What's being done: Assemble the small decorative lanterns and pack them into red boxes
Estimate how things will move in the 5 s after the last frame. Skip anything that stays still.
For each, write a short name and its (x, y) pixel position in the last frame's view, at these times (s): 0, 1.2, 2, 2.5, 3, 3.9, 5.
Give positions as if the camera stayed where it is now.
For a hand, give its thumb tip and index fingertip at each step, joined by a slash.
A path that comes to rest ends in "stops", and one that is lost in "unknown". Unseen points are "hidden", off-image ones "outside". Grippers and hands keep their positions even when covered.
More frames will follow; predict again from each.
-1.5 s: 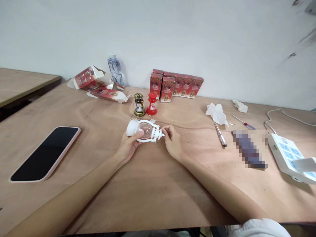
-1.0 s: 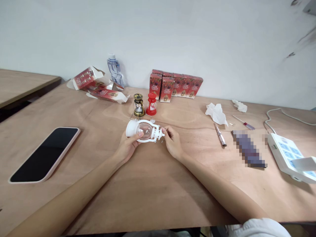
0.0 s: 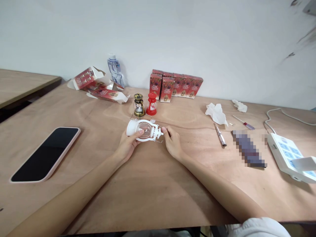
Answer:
white lantern: (145, 130) (146, 131) (153, 132) (164, 131) (183, 122) stops
red lantern box: (109, 95) (109, 95) (109, 95) (109, 95) (109, 95) hidden (133, 140)
red lantern box with open flaps: (86, 78) (86, 78) (86, 78) (86, 78) (86, 78) hidden (99, 106)
left hand: (145, 130)/(144, 125) (148, 132)/(143, 126) (149, 136)/(147, 129) (141, 131)/(137, 121) unknown
right hand: (164, 127)/(160, 134) (165, 126)/(164, 130) (161, 138)/(154, 127) (165, 132)/(175, 119) (183, 123)/(189, 113) (155, 149)/(162, 138) (157, 151)/(154, 152)

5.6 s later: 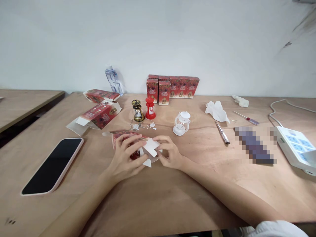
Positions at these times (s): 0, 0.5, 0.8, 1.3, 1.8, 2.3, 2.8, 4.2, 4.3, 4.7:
red lantern box: (134, 146) (130, 148) (129, 146) (132, 144) (132, 142) (135, 142) (133, 141) (129, 140) stops
left hand: (146, 156)/(148, 158) (143, 156)/(145, 165) (145, 154)/(152, 150) (145, 153)/(147, 146) (144, 148)/(148, 141) (146, 149)/(149, 144) (146, 154)/(150, 150) stops
right hand: (157, 151)/(155, 148) (157, 149)/(148, 150) (158, 154)/(152, 150) (155, 160)/(152, 159) (154, 149)/(153, 150) (154, 148)/(160, 152) (154, 151)/(162, 152) (152, 150)/(159, 148) (153, 150)/(157, 145) (154, 150)/(152, 142)

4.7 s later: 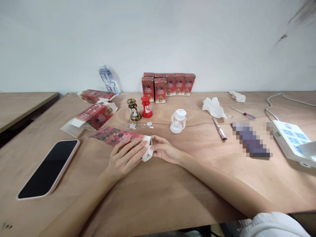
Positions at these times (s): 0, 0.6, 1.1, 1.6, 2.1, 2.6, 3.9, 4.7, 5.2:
white lantern: (178, 121) (178, 121) (178, 121) (178, 121) (178, 121) (178, 121) (178, 121) (133, 149) (139, 120)
red lantern box: (123, 141) (123, 141) (123, 141) (125, 144) (126, 148) (125, 148) (137, 139) (136, 142) (134, 145)
left hand: (142, 153)/(146, 150) (141, 153)/(145, 150) (143, 154)/(147, 150) (144, 151)/(143, 145) (139, 150)/(143, 141) (139, 153)/(144, 146) (139, 148)/(120, 126) unknown
right hand: (150, 149)/(149, 141) (149, 150)/(148, 141) (148, 150)/(149, 142) (151, 144)/(149, 139) (151, 145)/(149, 135) (150, 147)/(147, 137) (155, 151)/(153, 146) (141, 131)/(137, 112) (136, 120)/(155, 94)

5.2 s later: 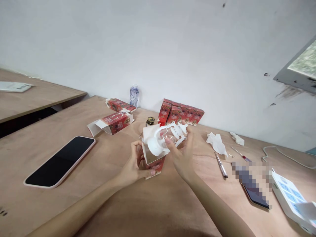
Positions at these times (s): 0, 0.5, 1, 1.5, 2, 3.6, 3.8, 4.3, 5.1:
white lantern: (167, 138) (161, 150) (163, 159) hidden hidden hidden hidden hidden hidden
red lantern box: (153, 158) (156, 154) (161, 157) (159, 161) (160, 162) (190, 120) (185, 117) stops
red lantern: (162, 123) (162, 123) (162, 123) (162, 123) (162, 123) (162, 123) (162, 123) (162, 123) (174, 133)
left hand: (157, 170)/(144, 148) (160, 171)/(147, 149) (158, 174)/(160, 154) (157, 168)/(150, 146) (162, 175)/(159, 151) (155, 176)/(161, 170) (155, 177)/(161, 171) (158, 173)/(163, 163) (160, 155)/(161, 147)
right hand: (167, 137)/(182, 122) (156, 153)/(158, 148) (170, 150)/(171, 133) (159, 155)/(152, 139) (161, 172)/(152, 159) (189, 127)/(189, 122) (183, 130)/(185, 127) (164, 139)/(170, 128) (170, 137)/(172, 132)

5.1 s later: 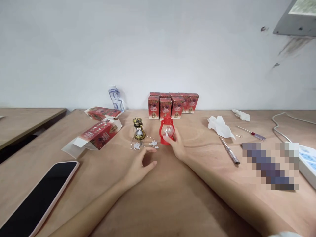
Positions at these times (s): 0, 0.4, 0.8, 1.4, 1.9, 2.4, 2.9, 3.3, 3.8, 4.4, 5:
red lantern: (167, 131) (154, 163) (154, 163) (138, 150) (138, 148) (140, 147) stops
silver button battery: hidden hidden hidden (157, 148) (157, 148) (157, 145) (157, 141) (147, 150) (148, 150) hidden hidden
left hand: (156, 161)/(156, 151) (153, 160)/(153, 147) (153, 158)/(153, 156) (131, 141)/(139, 140) (132, 143)/(137, 140) (134, 143)/(139, 140) (134, 143)/(139, 140) (139, 144)/(144, 142) (141, 144)/(145, 143) (137, 142)/(140, 140) (137, 143)/(141, 140)
right hand: (163, 136)/(166, 129) (157, 162)/(150, 154) (154, 175)/(151, 157) (160, 156)/(156, 148) (158, 149)/(156, 145) (151, 145)/(150, 142) (157, 142)/(156, 145) (151, 152)/(146, 152) (151, 150)/(144, 152) (158, 142)/(154, 140) (155, 146)/(152, 145)

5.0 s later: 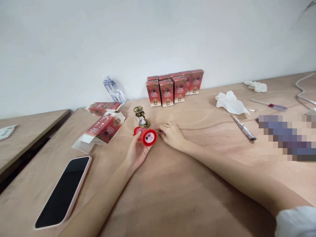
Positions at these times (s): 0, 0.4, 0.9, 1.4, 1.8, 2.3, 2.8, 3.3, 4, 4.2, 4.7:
right hand: (160, 133)/(157, 132) (161, 132)/(156, 132) (161, 132)/(158, 133) (161, 131)/(155, 130) (158, 131)/(154, 132) (160, 134)/(157, 134) (162, 135)/(159, 137) (160, 135)/(161, 136) (160, 134)/(155, 133) (158, 137)/(153, 135) (159, 138)/(151, 137)

